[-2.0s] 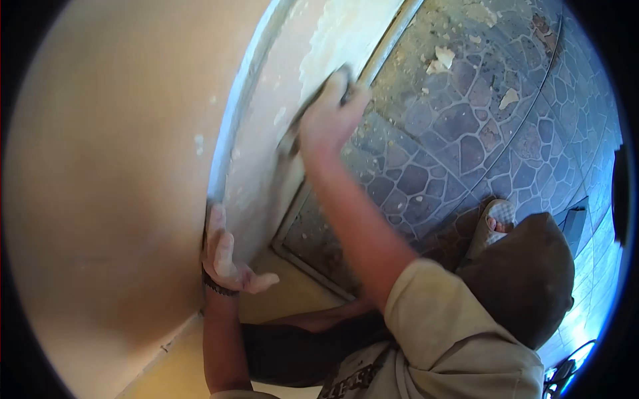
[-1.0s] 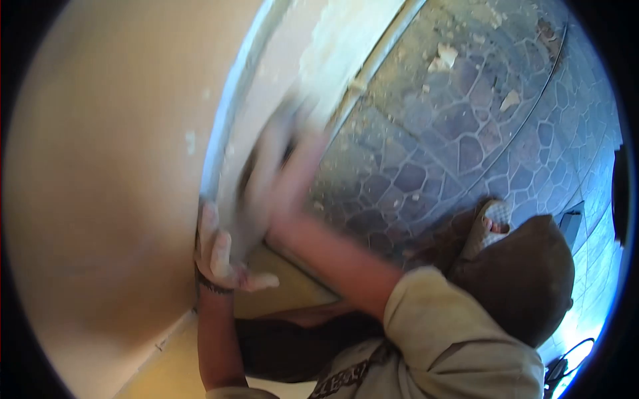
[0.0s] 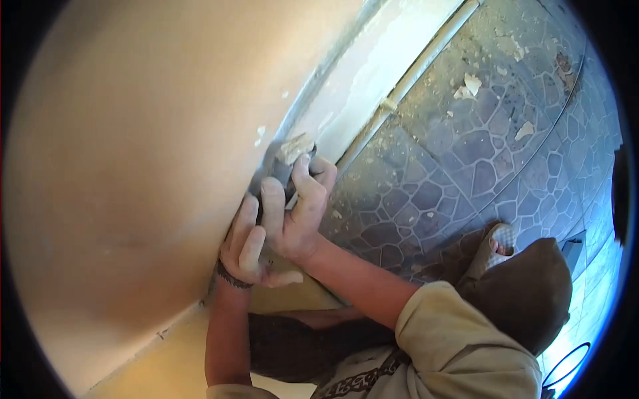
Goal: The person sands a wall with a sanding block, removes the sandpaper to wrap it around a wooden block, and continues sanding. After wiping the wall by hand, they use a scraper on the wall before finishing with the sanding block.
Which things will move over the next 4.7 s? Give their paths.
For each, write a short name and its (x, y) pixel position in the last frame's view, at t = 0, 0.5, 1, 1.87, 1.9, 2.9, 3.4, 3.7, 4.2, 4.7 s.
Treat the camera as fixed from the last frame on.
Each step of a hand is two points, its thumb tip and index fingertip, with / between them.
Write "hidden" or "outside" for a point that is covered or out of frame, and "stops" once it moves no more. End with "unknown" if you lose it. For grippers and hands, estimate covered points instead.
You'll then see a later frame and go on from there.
wooden sanding block wrapped in dark sandpaper: (282, 178) (342, 70) (307, 156) (323, 144) (296, 173) (308, 179) (346, 121) (365, 101) (332, 131) (304, 163)
left hand: (300, 272)/(252, 222) (303, 271)/(257, 214) (295, 268)/(242, 219) (301, 282)/(246, 230) (300, 284)/(245, 233) (305, 276)/(254, 225) (305, 269)/(256, 218) (306, 270)/(256, 219) (304, 272)/(249, 229) (303, 272)/(249, 225)
right hand: (321, 76)/(337, 78) (369, 60)/(357, 69) (303, 139)/(315, 127) (334, 127)/(340, 124) (310, 148)/(324, 142) (308, 160)/(319, 147) (365, 92)/(360, 99) (369, 94)/(364, 108) (340, 104)/(344, 110) (335, 116)/(340, 119)

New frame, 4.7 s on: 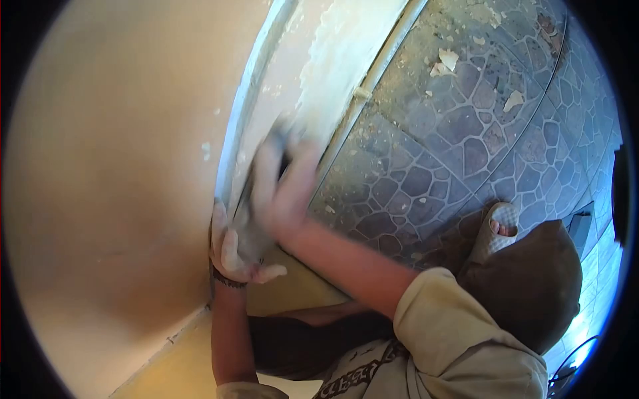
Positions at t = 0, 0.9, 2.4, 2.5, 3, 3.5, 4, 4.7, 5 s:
wooden sanding block wrapped in dark sandpaper: (266, 168) (310, 104) (257, 194) (311, 113) (255, 185) (293, 133) (300, 90) outside outside
left hand: (285, 270)/(222, 231) (287, 273)/(226, 236) (287, 270)/(227, 226) (289, 269)/(230, 224) (285, 270)/(225, 224) (287, 268)/(228, 223) (287, 269)/(231, 225) (287, 263)/(236, 225) (290, 254)/(248, 219)
right hand: (287, 118)/(296, 120) (315, 72)/(325, 84) (262, 155)/(270, 154) (294, 121)/(297, 131) (268, 144)/(278, 134) (304, 93)/(306, 103) (294, 68)/(297, 74) outside outside

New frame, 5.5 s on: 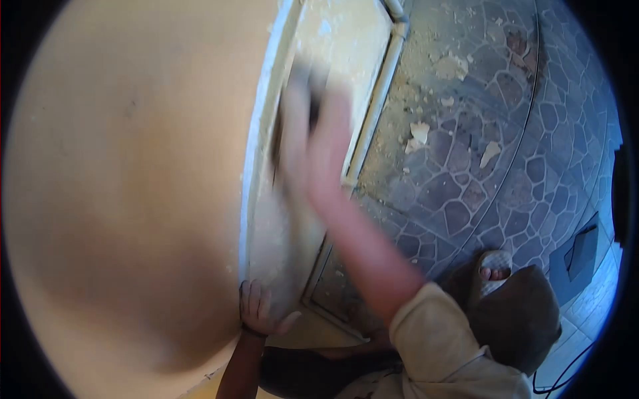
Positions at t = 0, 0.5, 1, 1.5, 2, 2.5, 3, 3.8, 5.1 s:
wooden sanding block wrapped in dark sandpaper: (298, 122) (388, 95) (379, 141) (352, 197) (339, 230) (336, 181) (314, 164) (301, 201) (281, 225)
left hand: (299, 312)/(267, 292) (294, 304)/(268, 285) (291, 302)/(270, 282) (337, 308)/(314, 299) (318, 248)/(319, 232) (327, 197)/(332, 173) (311, 178)/(316, 152) (299, 205)/(306, 178) (288, 225)/(284, 199)
right hand: (290, 91)/(306, 90) (416, 54)/(383, 52) (395, 84)/(348, 89) (377, 138)/(342, 156) (345, 213)/(348, 180) (360, 199)/(366, 175) (340, 165)/(333, 146) (315, 197)/(311, 178) (270, 246)/(267, 225)

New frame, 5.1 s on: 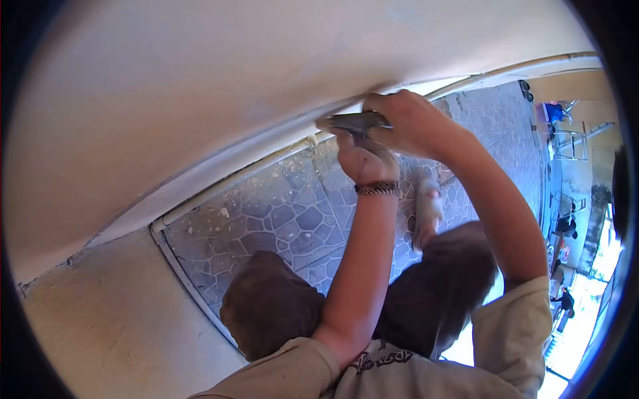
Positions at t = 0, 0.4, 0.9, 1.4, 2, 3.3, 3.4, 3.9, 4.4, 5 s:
wooden sanding block wrapped in dark sandpaper: (354, 123) (334, 129) (354, 167) (374, 235) (351, 155) (272, 137) (349, 111) (392, 106) (379, 95) (273, 133)
left hand: (330, 126)/(344, 109) (312, 135)/(312, 127) (319, 188)/(321, 158) (361, 246)/(333, 223) (368, 144)/(341, 155) (293, 128)/(259, 147) (353, 102)/(316, 114) (393, 97)/(357, 106) (383, 87)/(347, 105) (271, 137)/(230, 155)
right hand: (380, 128)/(376, 115) (371, 135)/(345, 112) (402, 170)/(368, 158) (420, 204)/(389, 202) (421, 151)/(408, 129) (474, 129)/(455, 117) (446, 124)/(431, 115) (484, 85)/(478, 76) (481, 80)/(484, 71) (475, 95)/(475, 96)

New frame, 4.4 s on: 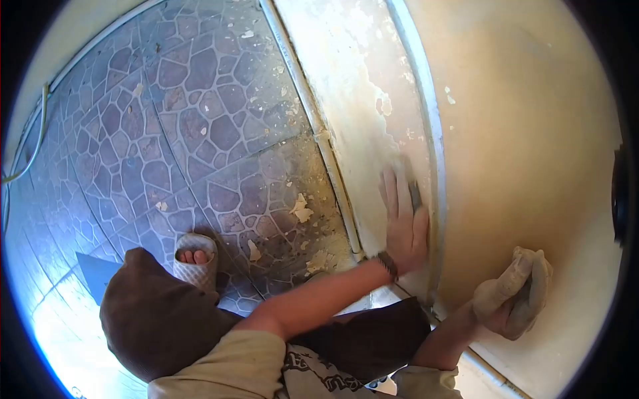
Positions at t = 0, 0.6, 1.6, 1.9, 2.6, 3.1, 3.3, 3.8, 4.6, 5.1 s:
wooden sanding block wrapped in dark sandpaper: (410, 195) (391, 58) (416, 136) (422, 160) (415, 195) (419, 202) (410, 109) (416, 149) (421, 201) (399, 91)
left hand: (419, 198)/(395, 158) (397, 49)/(371, 15) (410, 80)/(399, 60) (428, 175)/(416, 137) (428, 209)/(407, 172) (439, 198)/(413, 160) (429, 146)/(400, 97) (419, 142)/(402, 112) (431, 215)/(412, 174) (421, 110)/(396, 71)
right hand: (525, 259)/(536, 255) (478, 283)/(483, 280) (463, 295)/(476, 281) (469, 310)/(481, 290) (480, 300)/(485, 290) (423, 257)/(436, 241) (405, 262)/(423, 239) (486, 306)/(497, 289) (458, 260)/(470, 257) (463, 266)/(470, 261)

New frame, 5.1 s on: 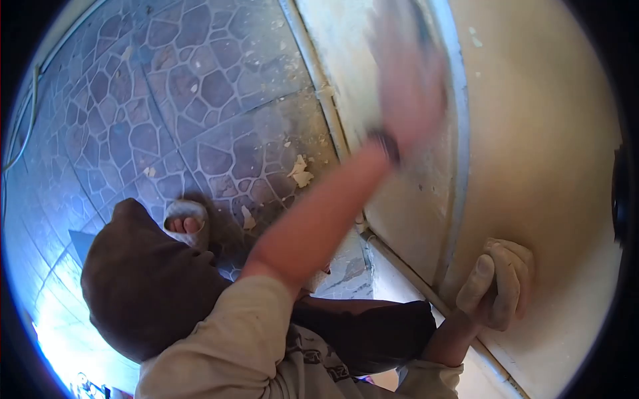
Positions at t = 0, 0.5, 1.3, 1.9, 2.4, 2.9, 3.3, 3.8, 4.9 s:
wooden sanding block wrapped in dark sandpaper: (415, 35) (410, 24) (422, 39) (406, 11) (410, 90) (430, 154) (439, 151) (413, 79) hidden
left hand: (442, 57)/(411, 14) (448, 112)/(419, 60) (457, 67)/(413, 13) (437, 69)/(405, 19) (424, 46)/(384, 4) (445, 149)/(427, 94) (456, 188)/(442, 136) (430, 74)/(402, 22) unknown
right hand: (490, 246)/(498, 241) (476, 251)/(487, 245) (466, 242)/(474, 236) (464, 229)/(473, 221) (466, 229)/(477, 222) (458, 235)/(469, 228) (460, 235)/(474, 227) (474, 279)/(484, 264) (599, 213)/(605, 223)

